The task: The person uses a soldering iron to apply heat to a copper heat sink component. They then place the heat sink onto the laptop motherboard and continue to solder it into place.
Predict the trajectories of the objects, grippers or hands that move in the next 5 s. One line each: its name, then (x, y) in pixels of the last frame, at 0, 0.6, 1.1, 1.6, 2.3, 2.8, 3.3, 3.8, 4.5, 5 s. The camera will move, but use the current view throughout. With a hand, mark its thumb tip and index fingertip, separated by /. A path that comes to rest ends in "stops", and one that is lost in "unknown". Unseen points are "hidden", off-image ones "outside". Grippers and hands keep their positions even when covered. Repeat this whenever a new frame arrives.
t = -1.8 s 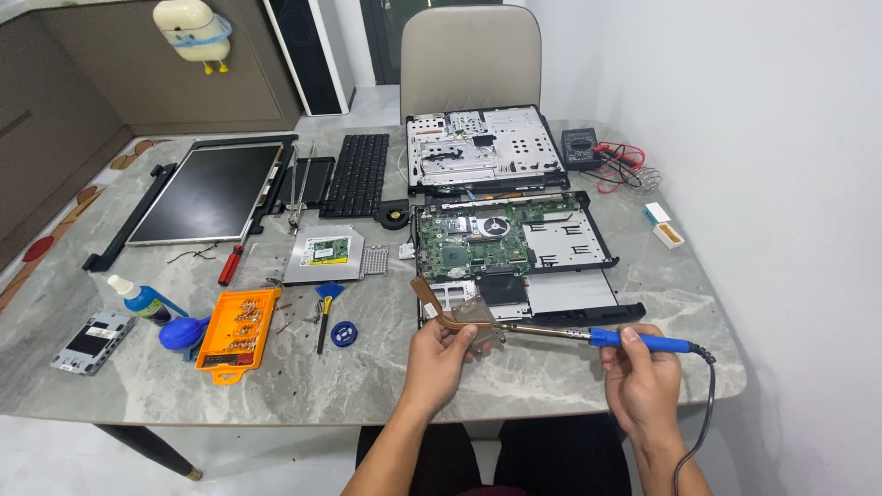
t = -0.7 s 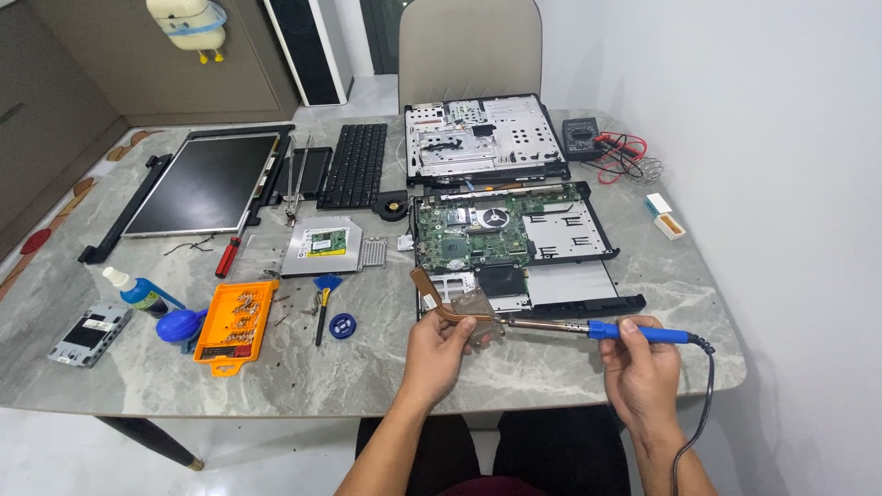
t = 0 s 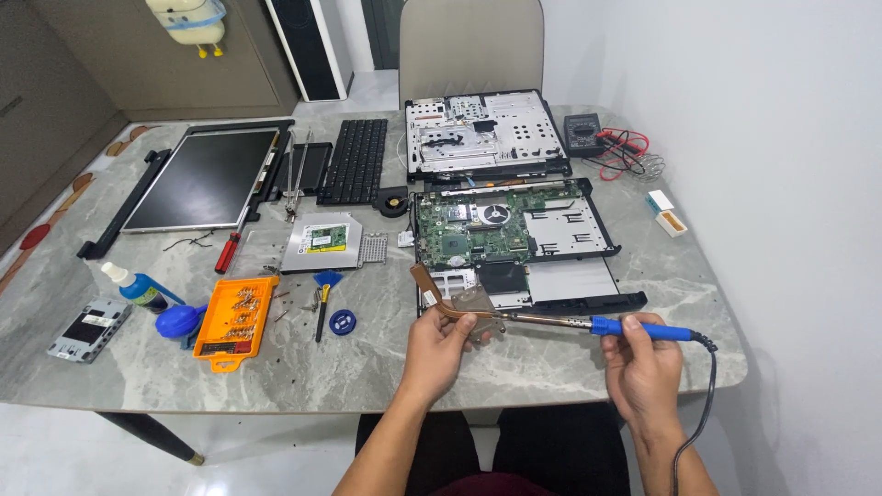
blue-handled soldering iron: (606, 327) (673, 313) (751, 238) (730, 229) (725, 228) (737, 222) (653, 317) (600, 341) stops
right hand: (626, 319)/(627, 325) (698, 312)/(701, 316) (762, 232)/(764, 235) (733, 221)/(735, 223) (727, 220)/(729, 225) (746, 215)/(751, 220) (675, 315)/(680, 313) (619, 337)/(623, 337) (612, 335)/(616, 334) (613, 333)/(616, 333)

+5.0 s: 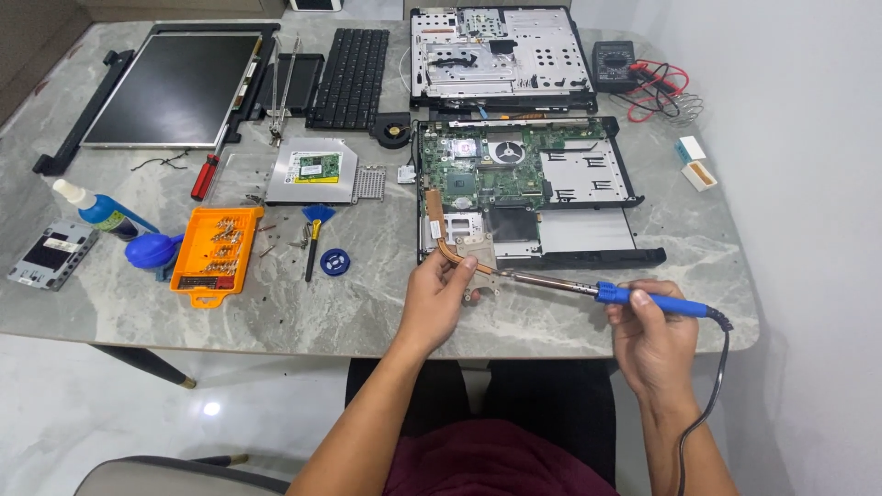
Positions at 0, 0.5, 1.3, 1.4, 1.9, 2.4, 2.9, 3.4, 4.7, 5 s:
blue-handled soldering iron: (613, 293) (614, 294) (613, 296) (613, 296) (614, 295) (613, 294) (613, 295) (614, 295) (626, 295) (763, 260)
right hand: (632, 291)/(635, 291) (632, 292)/(635, 292) (633, 292)/(633, 291) (633, 292)/(634, 290) (635, 292)/(636, 291) (633, 292)/(635, 291) (633, 292)/(635, 292) (634, 293)/(636, 292) (653, 292)/(657, 295) (792, 267)/(798, 270)

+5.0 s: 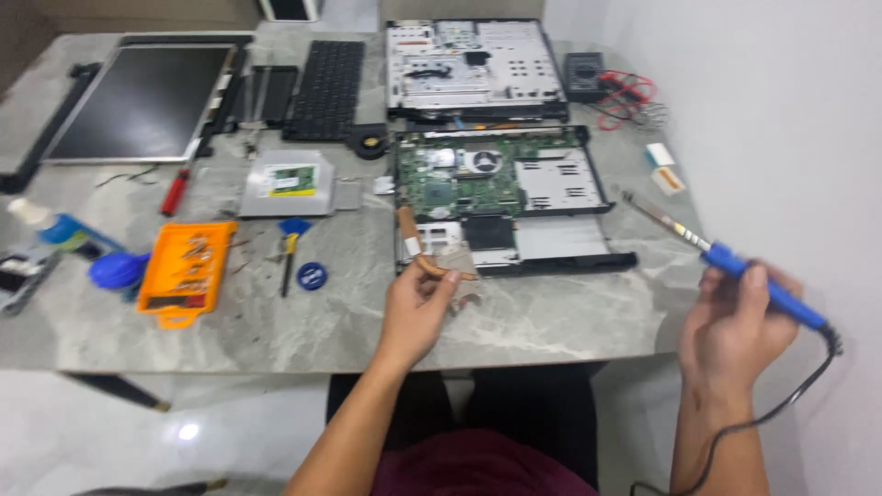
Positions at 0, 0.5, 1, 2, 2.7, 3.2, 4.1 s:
blue-handled soldering iron: (728, 262) (743, 181) (737, 172) (752, 157) (615, 309) (588, 310) (588, 311)
right hand: (754, 268)/(760, 271) (761, 174)/(763, 177) (746, 165)/(752, 165) (763, 144)/(764, 154) (643, 305)/(648, 309) (611, 306)/(611, 312) (610, 305)/(612, 313)

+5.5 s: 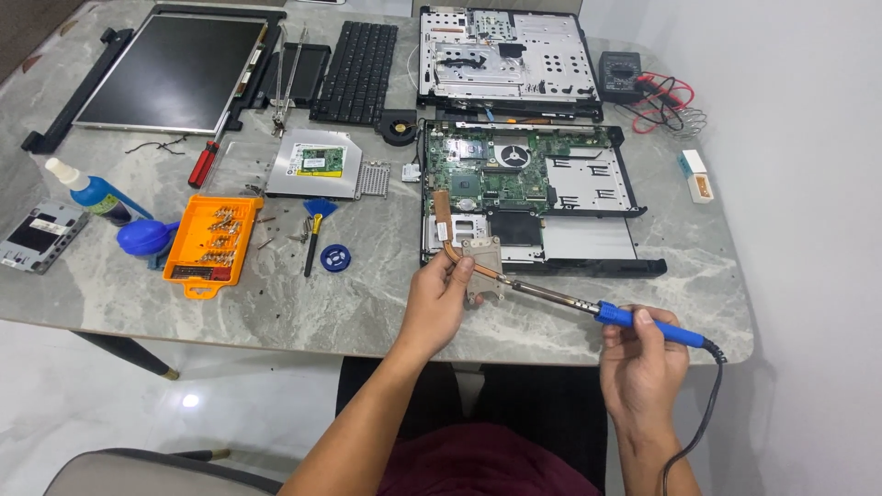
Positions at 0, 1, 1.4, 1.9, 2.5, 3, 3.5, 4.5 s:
blue-handled soldering iron: (615, 314) (618, 316) (618, 316) (618, 318) (620, 319) (614, 324) (667, 319) (787, 196)
right hand: (639, 311)/(638, 319) (642, 313)/(641, 317) (642, 314)/(644, 318) (642, 315)/(643, 321) (648, 315)/(650, 320) (640, 322)/(642, 326) (698, 323)/(705, 326) (798, 190)/(797, 197)

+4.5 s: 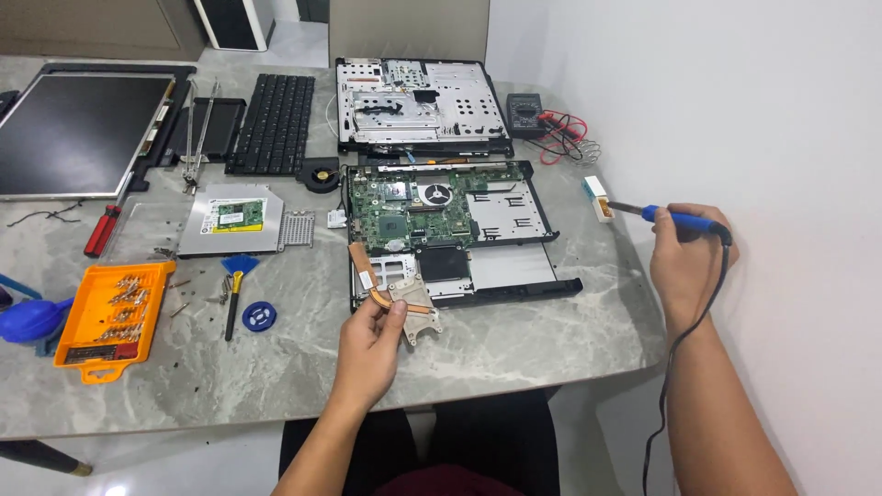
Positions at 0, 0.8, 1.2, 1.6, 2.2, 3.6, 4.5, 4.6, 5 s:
blue-handled soldering iron: (660, 215) (654, 214) (680, 212) (665, 277) (553, 328) (541, 331) stops
right hand: (666, 210)/(668, 215) (656, 209)/(661, 212) (691, 210)/(695, 212) (695, 278)/(701, 284) (577, 324)/(579, 326) (562, 326)/(564, 327) stops

